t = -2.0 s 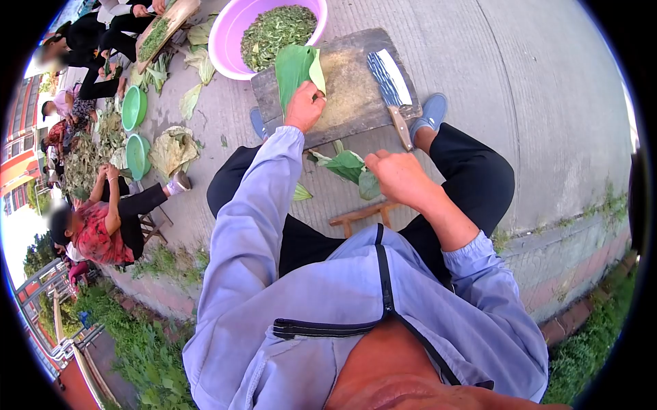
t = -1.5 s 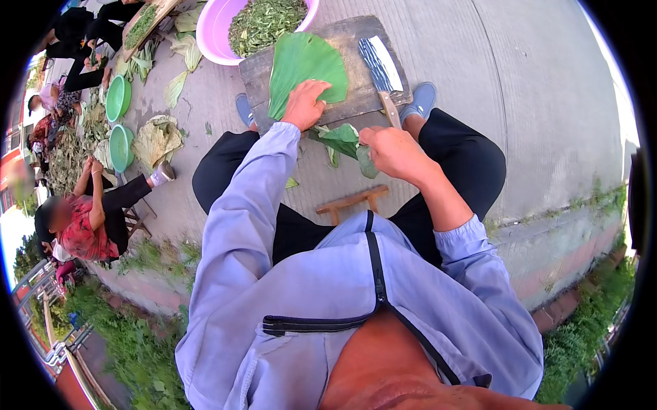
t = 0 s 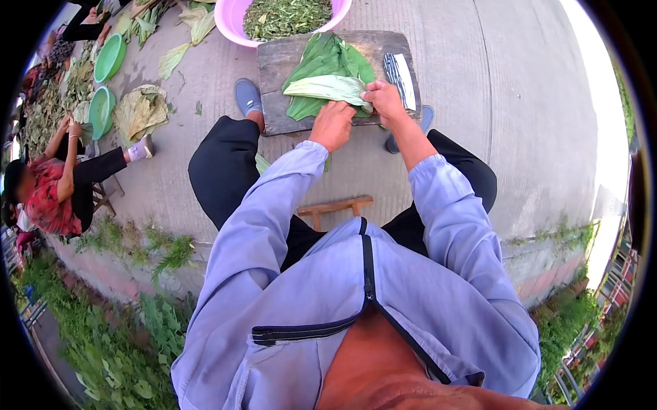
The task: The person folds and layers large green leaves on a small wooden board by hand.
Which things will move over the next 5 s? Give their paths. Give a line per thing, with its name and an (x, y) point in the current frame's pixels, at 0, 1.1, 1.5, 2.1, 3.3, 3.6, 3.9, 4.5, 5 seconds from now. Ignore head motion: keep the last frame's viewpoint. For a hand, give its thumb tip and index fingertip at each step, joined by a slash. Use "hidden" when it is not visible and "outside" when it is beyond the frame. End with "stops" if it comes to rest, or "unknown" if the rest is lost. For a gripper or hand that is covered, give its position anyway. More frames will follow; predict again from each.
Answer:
wrinkled green leaf with pale underside: (324, 80) (338, 79) (337, 77) (332, 73) (334, 75) (329, 73) (322, 72) (320, 71) (331, 77)
left hand: (347, 123)/(353, 114) (330, 108)/(326, 98) (330, 112)/(328, 105) (332, 113)/(333, 103) (329, 110)/(333, 102) (332, 111)/(339, 100) (334, 113)/(340, 99) (336, 114)/(341, 100) (333, 104)/(326, 104)
right hand: (360, 93)/(363, 88) (370, 88)/(372, 86) (378, 88)/(374, 84) (351, 69)/(350, 71) (376, 69)/(365, 68) (348, 68)/(339, 65) (353, 83)/(346, 79) (333, 82)/(331, 80) (366, 82)/(354, 81)

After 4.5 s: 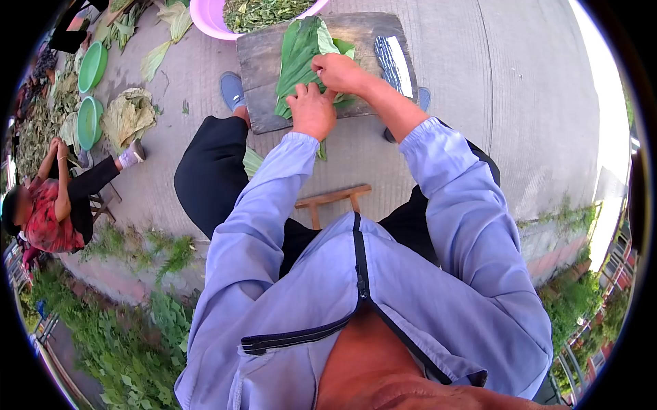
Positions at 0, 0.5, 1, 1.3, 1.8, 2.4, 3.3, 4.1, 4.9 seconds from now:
broad smooth green leaf: (345, 50) (345, 50) (345, 50) (345, 50) (345, 50) (345, 50) (350, 92) (354, 89) (356, 84)
wrinkled green leaf with pale underside: (305, 61) (317, 67) (319, 67) (320, 66) (316, 64) (313, 64) (316, 66) (320, 65) (320, 63)
left hand: (325, 107)/(330, 92) (322, 97)/(313, 98) (311, 89)/(302, 87) (314, 94)/(307, 82) (326, 100)/(321, 82) (343, 93)/(345, 78) (343, 102)/(343, 74) (348, 107)/(345, 79) (338, 100)/(345, 80)
right hand: (319, 73)/(317, 70) (356, 70)/(344, 69) (362, 78)/(354, 72) (352, 70)/(351, 63) (352, 65)/(353, 59) (352, 63)/(354, 59) (359, 85)/(377, 79) (362, 92)/(364, 88) (362, 76)/(363, 79)

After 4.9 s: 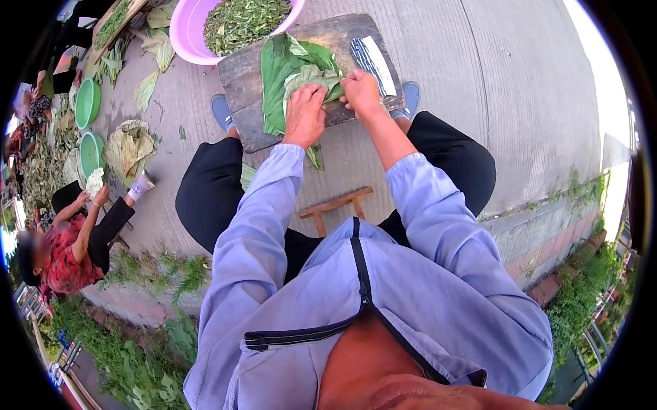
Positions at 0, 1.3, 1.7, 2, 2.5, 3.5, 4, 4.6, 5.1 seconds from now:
wrinkled green leaf with pale underside: (299, 76) (294, 80) (296, 79) (296, 84) (290, 87) (301, 88) (307, 80) (302, 83) (299, 85)
left hand: (322, 109)/(325, 89) (300, 105)/(295, 91) (299, 103)/(294, 89) (293, 109)/(291, 100) (308, 128)/(308, 110) (307, 136)/(310, 108) (309, 116)/(307, 105) (311, 120)/(311, 108) (310, 130)/(309, 108)
right hand: (342, 82)/(343, 84) (325, 105)/(315, 102) (326, 107)/(319, 106) (323, 105)/(315, 102) (324, 108)/(318, 104) (389, 89)/(392, 80) (407, 87)/(409, 80) (358, 104)/(357, 96) (323, 115)/(316, 105)

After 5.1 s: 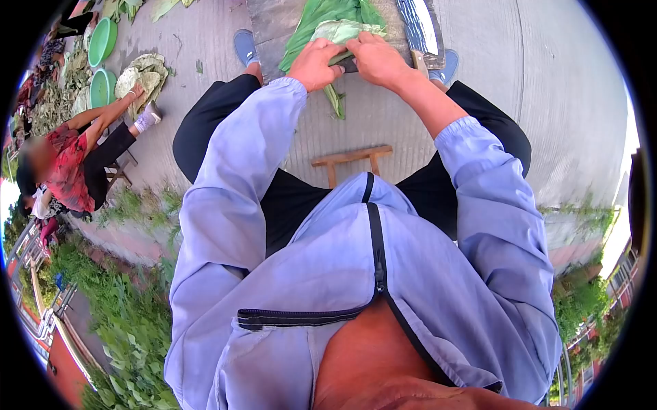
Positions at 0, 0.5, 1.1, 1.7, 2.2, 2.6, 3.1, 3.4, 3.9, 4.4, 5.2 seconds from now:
wrinkled green leaf with pale underside: (335, 23) (327, 39) (324, 42) (325, 41) (326, 41) (325, 31) (326, 34) (327, 34) (326, 34) (328, 29) (332, 29)
pale yellow-green ribbed leaf: (276, 121) (276, 121) (276, 121) (283, 122) (222, 109) (141, 101) (319, 144) (334, 104) (345, 86) stops
left hand: (340, 70)/(342, 49) (211, 31)/(213, 24) (251, 135)/(248, 135) (252, 139)/(250, 138) (230, 136)/(227, 136) (146, 125)/(139, 125) (316, 160)/(311, 155) (347, 129)/(348, 125) (338, 101)/(336, 90) (349, 89)/(349, 75) (335, 84)/(336, 55)
right hand: (357, 57)/(351, 46) (352, 49)/(348, 39) (346, 50)/(351, 40) (346, 49)/(351, 41) (347, 50)/(352, 40) (349, 51)/(352, 40) (348, 52)/(353, 41) (348, 51)/(354, 41) (347, 51)/(353, 42) (348, 53)/(352, 40) (415, 38)/(422, 29)

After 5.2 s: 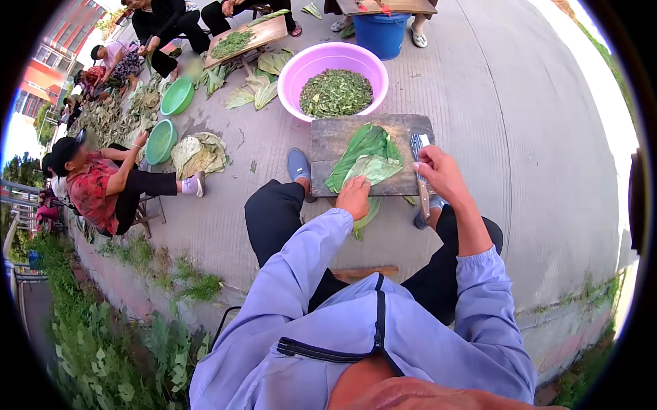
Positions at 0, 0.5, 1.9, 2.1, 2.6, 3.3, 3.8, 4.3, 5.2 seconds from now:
right hand: (417, 165)/(422, 159) (424, 169)/(426, 164) (399, 179)/(401, 174) (395, 177)/(400, 173) (429, 167)/(434, 166) (424, 202)/(430, 195) (419, 177)/(418, 172) (390, 185)/(385, 177) (394, 177)/(389, 170)

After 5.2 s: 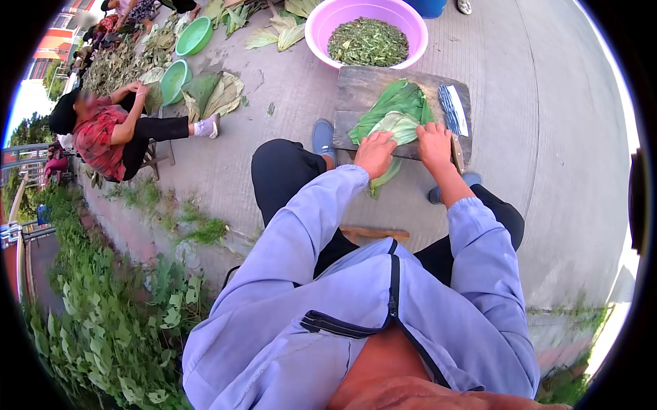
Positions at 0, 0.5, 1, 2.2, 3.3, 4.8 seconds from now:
left hand: (387, 158)/(394, 143) (388, 151)/(393, 145) (388, 148)/(394, 141) (398, 147)/(399, 145) (396, 138)/(394, 129) (394, 128)/(390, 128)
right hand: (424, 141)/(420, 133) (423, 146)/(421, 144) (425, 150)/(422, 146) (425, 150)/(421, 145) (430, 128)/(429, 128) (431, 130)/(432, 129)

